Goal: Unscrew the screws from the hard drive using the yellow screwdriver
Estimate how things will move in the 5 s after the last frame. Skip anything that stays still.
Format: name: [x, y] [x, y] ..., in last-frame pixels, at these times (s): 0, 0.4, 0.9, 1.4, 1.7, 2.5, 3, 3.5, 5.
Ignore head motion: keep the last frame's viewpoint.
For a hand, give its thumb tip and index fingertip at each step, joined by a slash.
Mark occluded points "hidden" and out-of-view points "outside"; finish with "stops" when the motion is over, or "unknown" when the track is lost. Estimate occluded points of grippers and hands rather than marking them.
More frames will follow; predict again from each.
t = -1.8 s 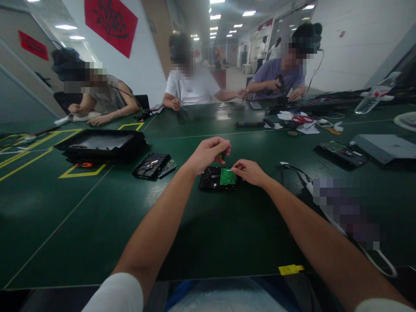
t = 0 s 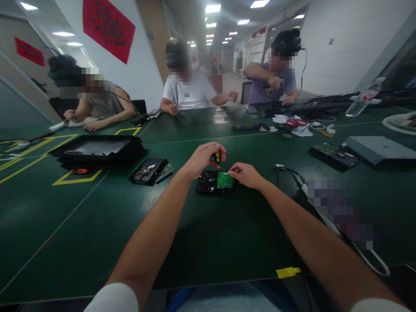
left hand: [222, 145]/[225, 152] [230, 148]/[225, 153] [222, 144]/[225, 152] [230, 148]/[222, 151] [227, 147]/[226, 151] [227, 146]/[224, 150] [221, 143]/[224, 151] [223, 145]/[224, 151] [218, 200]/[214, 176]
right hand: [229, 173]/[230, 173] [229, 173]/[230, 173] [229, 173]/[231, 173] [229, 173]/[230, 173] [229, 173]/[230, 173] [229, 173]/[230, 173] [229, 173]/[230, 173] [231, 164]/[233, 167] [221, 152]/[217, 152]

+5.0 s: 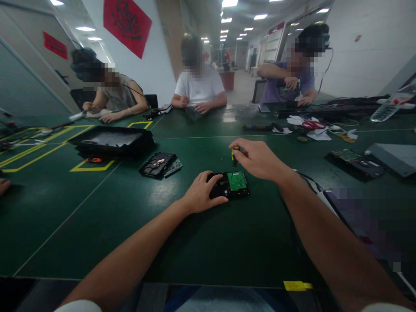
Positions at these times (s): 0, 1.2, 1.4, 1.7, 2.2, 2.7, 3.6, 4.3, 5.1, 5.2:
left hand: [226, 201]/[223, 175] [224, 197]/[231, 182] stops
right hand: [234, 151]/[229, 151] [234, 154]/[237, 154] [236, 154]/[234, 155] [235, 154]/[232, 156] [234, 151]/[232, 155] [236, 153]/[232, 154] stops

